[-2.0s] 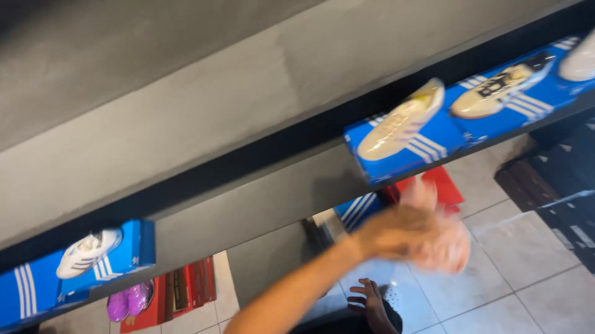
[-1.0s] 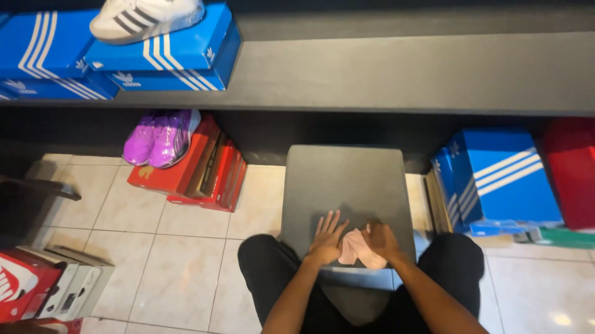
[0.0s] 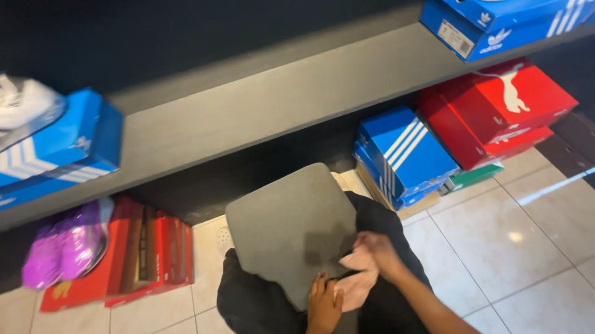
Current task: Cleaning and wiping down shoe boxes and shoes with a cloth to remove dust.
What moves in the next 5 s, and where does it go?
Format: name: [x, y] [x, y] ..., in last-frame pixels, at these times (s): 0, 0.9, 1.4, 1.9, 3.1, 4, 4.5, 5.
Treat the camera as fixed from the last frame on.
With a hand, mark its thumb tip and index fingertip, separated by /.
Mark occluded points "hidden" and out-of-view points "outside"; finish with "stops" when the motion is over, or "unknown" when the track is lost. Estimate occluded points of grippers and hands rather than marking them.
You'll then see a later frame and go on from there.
pink cloth: [358, 278] [430, 204] [419, 223] [410, 238] [420, 228] [407, 258] [392, 246] [341, 229]
blue Adidas shoe box: [409, 153] [409, 153] [409, 153] [409, 153] [412, 165] [318, 238] [297, 242] [294, 242]
left hand: [339, 286]/[336, 278] [345, 273]/[351, 276] unknown
right hand: [364, 236]/[359, 241] [394, 216]/[388, 194] unknown

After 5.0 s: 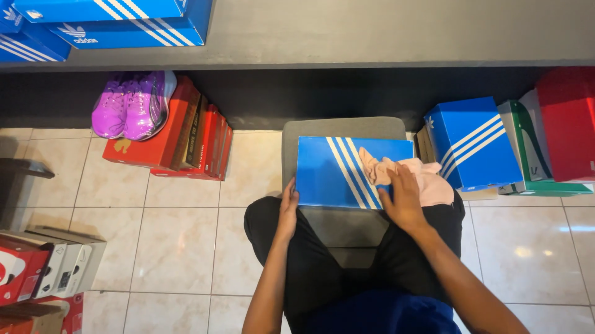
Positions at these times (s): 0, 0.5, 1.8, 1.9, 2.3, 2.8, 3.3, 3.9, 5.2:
pink cloth: [414, 179] [363, 227] [364, 236] [362, 234] [368, 139] [354, 157] [357, 176] stops
left hand: [296, 190]/[294, 177] [347, 239]/[345, 219] [324, 231]/[324, 213] [315, 230]/[318, 209] [258, 135]/[267, 127] [257, 181]/[272, 171] [281, 209]/[281, 202] [348, 188]/[342, 161] [349, 190]/[352, 162]
right hand: [381, 187]/[386, 172] [363, 238]/[357, 231] [399, 230]/[399, 233] [404, 237]/[405, 243] [469, 115]/[455, 109] [434, 174]/[427, 169] [426, 204]/[425, 195] [356, 183]/[363, 158] [351, 184]/[357, 163]

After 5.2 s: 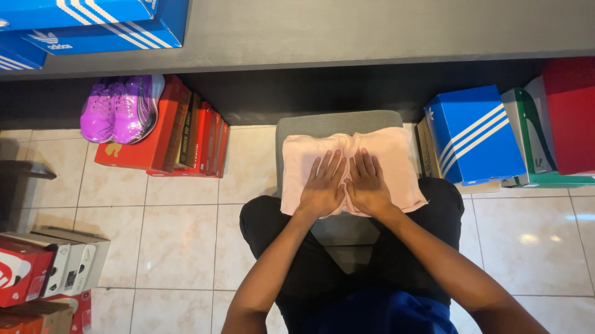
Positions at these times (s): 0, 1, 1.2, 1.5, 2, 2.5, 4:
pink cloth: [350, 173] [348, 176] [349, 174] [347, 174] [340, 172] [337, 172] [372, 180]
left hand: [343, 188]/[345, 160] [325, 190]/[325, 164] [325, 191]/[324, 164] [323, 190]/[322, 163] [316, 186]/[314, 159] [311, 182]/[309, 154] [381, 195]/[386, 168]
right hand: [345, 182]/[351, 160] [329, 185]/[330, 163] [328, 185]/[330, 163] [326, 185]/[328, 162] [320, 183]/[321, 161] [316, 178]/[315, 156] [384, 190]/[390, 169]

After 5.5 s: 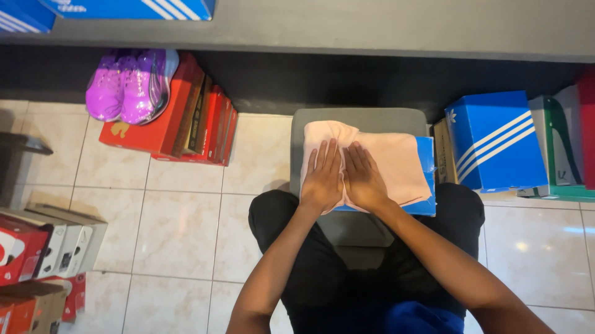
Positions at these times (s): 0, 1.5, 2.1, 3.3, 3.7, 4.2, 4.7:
pink cloth: [363, 167] [375, 179] [357, 170] [384, 156] [393, 166] [389, 163] [379, 160]
blue Adidas shoe box: [369, 174] [361, 164] [366, 168] [363, 169] [369, 169] [365, 168] [363, 170]
left hand: [340, 176]/[339, 149] [375, 192]/[381, 165] [335, 182]/[335, 154] [396, 161]/[402, 132] [413, 181]/[418, 154] [412, 178]/[415, 149] [399, 168]/[398, 140]
right hand: [342, 174]/[344, 151] [378, 187]/[384, 165] [337, 179]/[341, 155] [396, 160]/[404, 134] [415, 178]/[426, 154] [414, 162]/[439, 142] [398, 148]/[414, 138]

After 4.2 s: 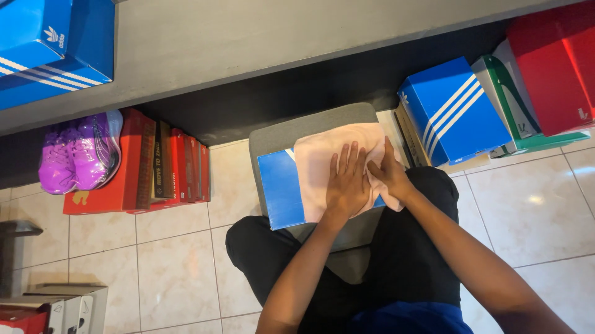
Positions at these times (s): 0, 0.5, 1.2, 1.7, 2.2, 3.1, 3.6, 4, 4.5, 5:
pink cloth: [344, 170] [333, 169] [314, 174] [306, 181] [310, 184] [320, 172] [312, 180] [319, 171] [317, 174] [323, 179]
left hand: [367, 179]/[364, 150] [352, 173]/[345, 146] [283, 187]/[268, 163] [249, 183]/[247, 172] [254, 191]/[265, 185] [281, 168]/[258, 150] [278, 167]/[258, 151] [278, 167]/[258, 150] [279, 168]/[261, 152] [282, 178]/[265, 164]
right hand: [367, 163]/[387, 137] [345, 154]/[364, 139] [291, 189]/[285, 163] [280, 205]/[273, 180] [281, 205]/[276, 179] [325, 162]/[323, 135] [299, 204]/[291, 178] [316, 175]/[307, 149] [313, 184]/[303, 158] [329, 166]/[328, 144]

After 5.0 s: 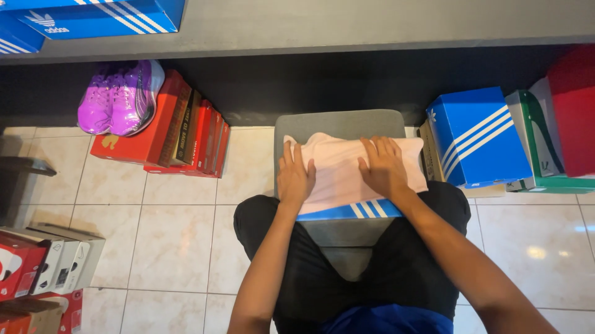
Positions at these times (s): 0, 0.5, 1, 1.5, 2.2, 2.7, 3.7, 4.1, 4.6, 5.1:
pink cloth: [351, 172] [336, 183] [349, 181] [339, 177] [349, 185] [346, 184] [350, 179] [351, 181] [361, 190] [353, 185]
left hand: [312, 162]/[298, 146] [309, 167]/[295, 147] [310, 167]/[295, 148] [307, 165]/[295, 148] [310, 171]/[296, 150] [339, 182]/[333, 156] [335, 184]/[322, 160] [337, 181]/[329, 157] [363, 178]/[361, 154] [351, 201]/[347, 181]
right hand: [359, 160]/[363, 139] [323, 197]/[317, 170] [351, 196]/[345, 171] [328, 188]/[324, 164] [351, 201]/[349, 175] [345, 198]/[344, 173] [361, 179]/[361, 152] [368, 180]/[370, 153] [369, 208]/[370, 180] [357, 184]/[352, 159]

